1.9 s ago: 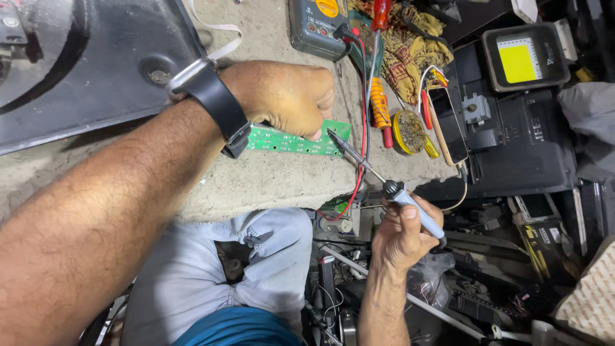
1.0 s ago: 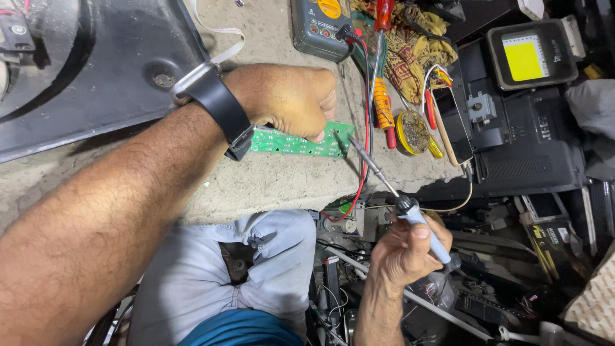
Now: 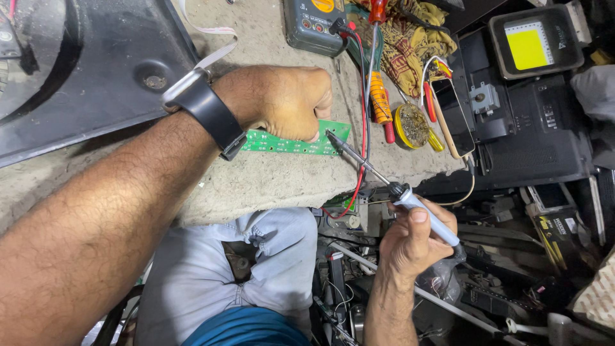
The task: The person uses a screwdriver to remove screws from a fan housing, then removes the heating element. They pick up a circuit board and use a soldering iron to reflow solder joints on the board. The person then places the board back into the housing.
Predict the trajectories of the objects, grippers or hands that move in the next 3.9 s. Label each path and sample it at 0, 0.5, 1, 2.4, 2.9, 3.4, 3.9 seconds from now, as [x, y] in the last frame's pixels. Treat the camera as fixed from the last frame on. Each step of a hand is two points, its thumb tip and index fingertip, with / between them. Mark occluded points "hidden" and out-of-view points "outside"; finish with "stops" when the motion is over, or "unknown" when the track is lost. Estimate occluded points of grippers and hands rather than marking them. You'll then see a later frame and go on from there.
soldering iron with light blue handle: [402, 194] [417, 197] [471, 246] [415, 184] [423, 189] stops
display circuit board with ribbon cable: [277, 143] [277, 143] [265, 139] [242, 153] [260, 149] [256, 144] [323, 144]
left hand: [302, 133]/[305, 127] [300, 133]/[307, 130] [290, 129]/[303, 125] [293, 226]/[304, 200] [331, 292]/[307, 281] [306, 290]/[316, 270] [317, 269]/[311, 251]
right hand: [421, 213]/[422, 202] [440, 218]/[439, 205] [496, 268]/[476, 263] [425, 193]/[415, 188] [392, 200]/[394, 198] [271, 168]/[264, 109] [336, 181]/[344, 134]

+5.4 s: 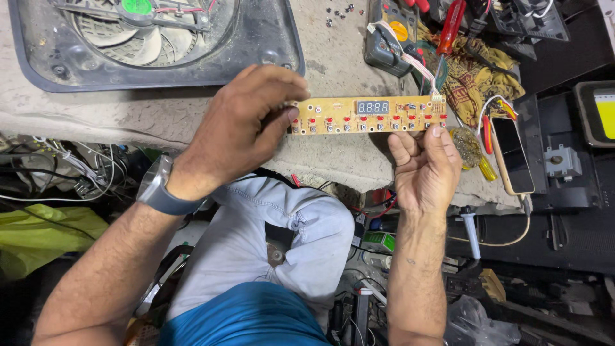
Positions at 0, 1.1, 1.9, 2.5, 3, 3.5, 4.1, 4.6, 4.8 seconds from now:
display circuit board with ribbon cable: [366, 114] [350, 122] [352, 121] [349, 121] [349, 122] [358, 127] [353, 125] stops
left hand: [291, 112]/[300, 95] [283, 141]/[282, 123] [286, 138]/[285, 122] [279, 134]/[279, 119] [280, 135]/[282, 117] [319, 147]/[321, 125] [340, 149]/[354, 136] [340, 150]/[348, 137] [343, 146]/[351, 136]
right hand: [439, 128]/[424, 117] [450, 141]/[412, 124] [445, 139]/[413, 126] [440, 141]/[407, 129] stops

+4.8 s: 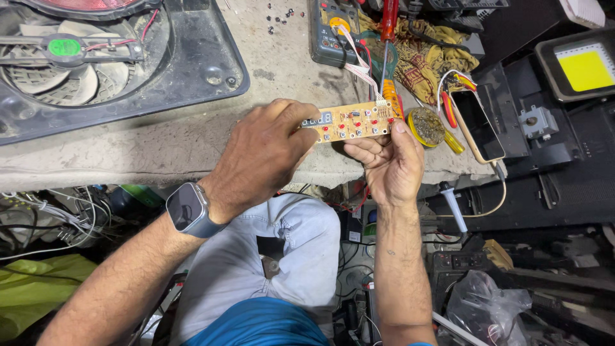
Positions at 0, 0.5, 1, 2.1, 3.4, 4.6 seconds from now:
display circuit board with ribbon cable: [315, 126] [317, 126] [318, 126] [322, 132] [225, 111] [202, 125]
left hand: [305, 147]/[311, 135] [310, 147]/[331, 133] [310, 155]/[315, 146] [304, 152]/[310, 108] [216, 148]/[205, 103] [184, 149]/[184, 102]
right hand: [404, 125]/[375, 118] [404, 125]/[375, 118] [404, 126]/[375, 118] [428, 114]/[395, 113] outside outside

